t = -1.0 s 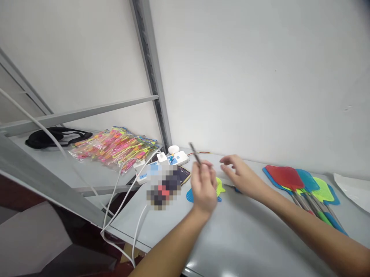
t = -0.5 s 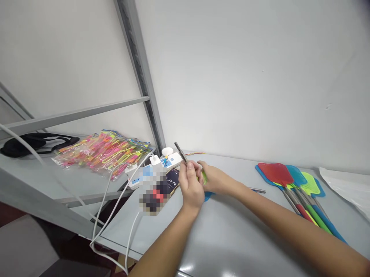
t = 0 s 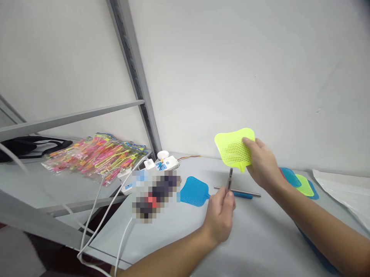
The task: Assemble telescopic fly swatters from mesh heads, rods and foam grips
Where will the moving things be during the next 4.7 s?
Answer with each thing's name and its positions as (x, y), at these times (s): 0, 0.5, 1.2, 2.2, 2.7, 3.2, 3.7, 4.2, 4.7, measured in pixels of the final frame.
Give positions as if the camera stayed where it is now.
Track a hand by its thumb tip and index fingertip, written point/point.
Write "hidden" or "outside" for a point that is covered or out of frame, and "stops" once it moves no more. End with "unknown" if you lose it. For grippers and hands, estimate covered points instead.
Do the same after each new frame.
neon yellow mesh swatter head: (235, 148) (295, 173) (303, 182) (292, 183) (291, 181) (291, 181) (290, 181) (287, 182) (285, 186)
telescopic rod with neon yellow grip: (227, 192) (247, 213) (248, 213) (241, 215) stops
left hand: (232, 192)/(233, 208) (253, 212)/(253, 231) (254, 211)/(253, 231) (250, 206)/(254, 232) (249, 207)/(252, 228) (251, 210)/(252, 226) (251, 207)/(254, 227) (249, 206)/(256, 228) (250, 210)/(249, 228)
right hand: (243, 140)/(239, 142) (303, 179)/(296, 177) (308, 186)/(298, 198) (298, 185)/(293, 196) (297, 184)/(291, 195) (295, 183)/(291, 192) (295, 184)/(289, 193) (291, 184)/(287, 195) (284, 187)/(281, 199)

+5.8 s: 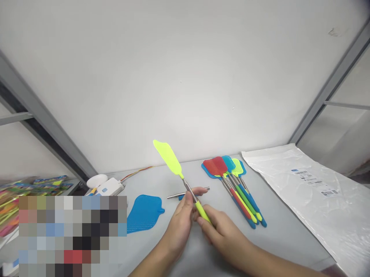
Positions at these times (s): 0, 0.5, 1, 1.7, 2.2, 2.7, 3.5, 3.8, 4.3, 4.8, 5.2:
neon yellow mesh swatter head: (168, 158) (172, 180) (63, 163) (32, 120) outside (0, 20) (54, 64) (84, 120) (119, 152) (149, 168) (191, 183)
telescopic rod with neon yellow grip: (198, 205) (210, 215) (174, 217) (172, 197) (159, 185) (158, 165) (179, 174) (185, 191) (197, 208) (209, 214) (232, 225)
left hand: (188, 191)/(202, 190) (190, 190)/(200, 194) (84, 171)/(98, 169) (115, 161)/(132, 167) (128, 155)/(141, 172) (173, 173)/(187, 188) (171, 164)/(187, 160) (163, 172)/(177, 180) (152, 170)/(165, 175) (147, 176)/(152, 171) (199, 194)/(203, 206)
right hand: (198, 219)/(198, 227) (214, 222)/(213, 229) (228, 247)/(224, 251) (243, 247)/(239, 253) (246, 247)/(243, 255) (246, 241)/(241, 250) (244, 238)/(239, 247) (241, 239)/(239, 248) (240, 241)/(238, 250) (237, 238)/(238, 249) (236, 228)/(239, 241)

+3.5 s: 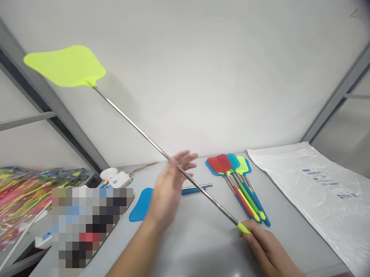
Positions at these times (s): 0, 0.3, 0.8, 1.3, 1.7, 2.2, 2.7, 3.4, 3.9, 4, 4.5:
neon yellow mesh swatter head: (67, 66) (93, 115) (123, 145) (150, 162) (190, 178) (231, 148) (223, 159) (213, 165) stops
telescopic rod with neon yellow grip: (178, 167) (184, 184) (195, 200) (207, 207) (230, 219) (252, 178) (242, 187) (235, 188) (229, 189) stops
telescopic metal rod: (193, 187) (193, 187) (193, 187) (193, 187) (193, 187) (193, 187) (193, 187) (183, 191) (187, 200) (186, 199) (183, 189)
blue foam grip: (194, 191) (194, 191) (194, 191) (194, 191) (194, 191) (194, 191) (194, 191) (187, 195) (180, 191) (179, 190) (172, 196)
left hand: (171, 157)/(187, 155) (164, 165)/(178, 174) (154, 163)/(167, 169) (150, 169)/(156, 165) (199, 188)/(203, 201) (206, 200)/(215, 209) (198, 194)/(204, 206) (186, 204)/(183, 200) (178, 191)/(182, 197) (177, 189)/(180, 197) (170, 189)/(174, 195)
right hand: (243, 234)/(238, 242) (241, 235)/(238, 243) (239, 236)/(237, 245) (237, 234)/(237, 245) (236, 224)/(239, 237) (253, 178)/(255, 186) (245, 184)/(246, 185) (191, 195)/(194, 194) (180, 196)/(185, 202) (179, 198)/(187, 201) (177, 192)/(194, 187)

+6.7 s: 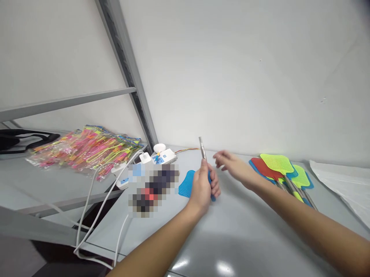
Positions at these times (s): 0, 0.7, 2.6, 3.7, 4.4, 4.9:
blue mesh swatter head: (188, 185) (188, 185) (195, 196) (287, 162) (280, 162) (278, 161)
telescopic metal rod: (204, 157) (244, 172) (206, 165) (257, 189) (256, 186) (253, 185)
blue foam grip: (211, 187) (235, 189) hidden hidden hidden hidden
left hand: (205, 160)/(214, 177) (244, 189)/(237, 199) (212, 167)/(215, 174) (245, 198)/(246, 211) (246, 195)/(246, 210) (247, 195)/(243, 207)
right hand: (218, 154)/(215, 160) (245, 132)/(251, 152) (206, 184)/(209, 184) (285, 163)/(291, 178) (272, 165)/(281, 179) (271, 166)/(278, 181)

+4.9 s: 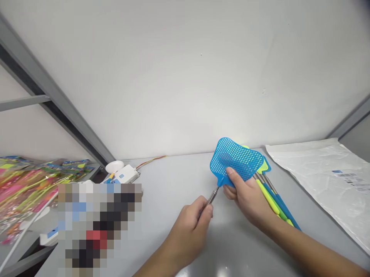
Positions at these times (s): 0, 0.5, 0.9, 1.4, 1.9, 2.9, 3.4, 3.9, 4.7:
neon yellow mesh swatter head: (238, 155) (238, 155) (238, 155) (238, 155) (238, 155) (230, 152) hidden hidden hidden
blue mesh swatter head: (235, 161) (168, 146) (177, 146) (251, 151) (246, 153) (244, 153) (169, 185) (159, 175) (165, 173)
telescopic metal rod: (212, 198) (190, 180) (199, 177) (262, 172) (259, 173) (256, 171) hidden hidden hidden
blue foam grip: hidden (201, 202) (213, 197) (271, 184) (267, 184) hidden hidden hidden hidden
bunch of colorful fly swatters: (265, 183) (265, 183) (265, 183) (265, 183) (265, 183) (252, 180) (194, 210) (181, 190) (186, 185)
left hand: (212, 204)/(211, 220) (191, 188)/(202, 186) (187, 185)/(200, 180) (204, 197)/(217, 207) (205, 199)/(216, 209) (215, 216)/(221, 217) (218, 220)/(212, 193) (199, 192)/(192, 170) (192, 195)/(179, 167)
right hand: (229, 168)/(238, 182) (199, 211)/(196, 208) (210, 206)/(201, 196) (270, 183)/(265, 174) (266, 182)/(262, 176) (254, 187)/(257, 173) (215, 222)/(200, 207) (196, 194)/(190, 178) (211, 188)/(207, 171)

